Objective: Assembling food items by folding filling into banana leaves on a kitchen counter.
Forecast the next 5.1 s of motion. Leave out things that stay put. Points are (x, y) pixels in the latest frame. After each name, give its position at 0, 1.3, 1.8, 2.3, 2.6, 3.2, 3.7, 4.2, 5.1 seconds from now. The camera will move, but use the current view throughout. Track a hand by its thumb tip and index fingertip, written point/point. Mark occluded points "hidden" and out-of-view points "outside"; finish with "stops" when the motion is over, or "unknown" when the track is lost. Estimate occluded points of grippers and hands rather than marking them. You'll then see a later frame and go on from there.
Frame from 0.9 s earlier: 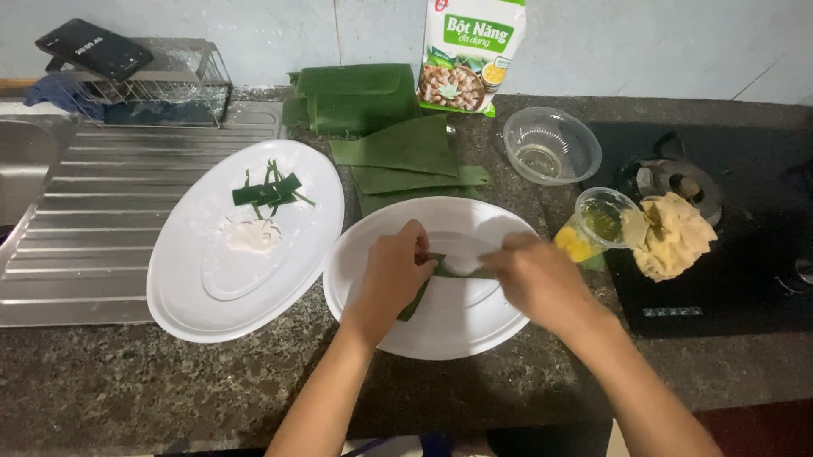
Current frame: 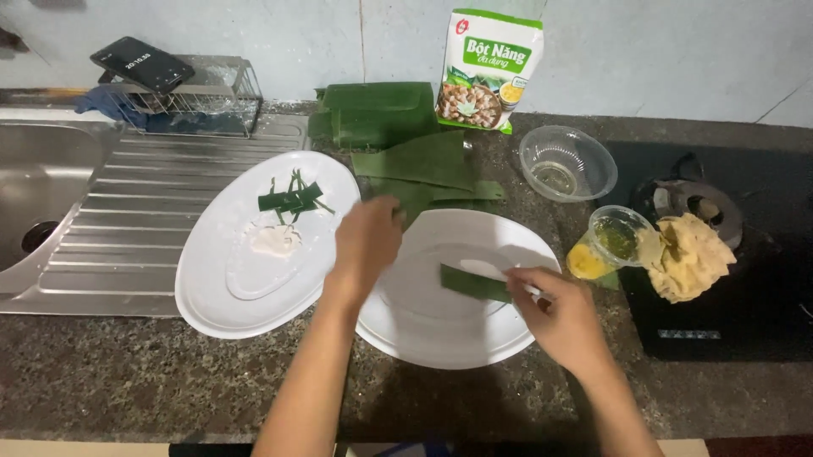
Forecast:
white plastic spoon: (498, 275) (291, 232) (288, 232) (293, 231) (302, 236) (307, 222) (323, 233) stops
white oval plate: (455, 289) (455, 289) (455, 289) (455, 289) (455, 289) (447, 265) (452, 265) (444, 292) (437, 280)
small piece of white dough: hidden hidden hidden hidden (259, 256) (262, 246) (327, 312) (327, 296) (440, 208)
left hand: (402, 223)/(400, 218) (264, 276)/(252, 266) (270, 277)/(263, 273) (268, 277)/(266, 272) (270, 281)/(268, 274) (274, 265)/(272, 260) (332, 315)/(339, 306) (328, 301)/(334, 281) (444, 205)/(432, 186)
right hand: (510, 284)/(503, 271) (314, 241)/(289, 241) (296, 247)/(287, 245) (315, 246)/(293, 241) (335, 245)/(307, 233) (317, 226)/(317, 237) (478, 201)/(471, 177) (530, 256)/(530, 246) (442, 217)/(440, 197)

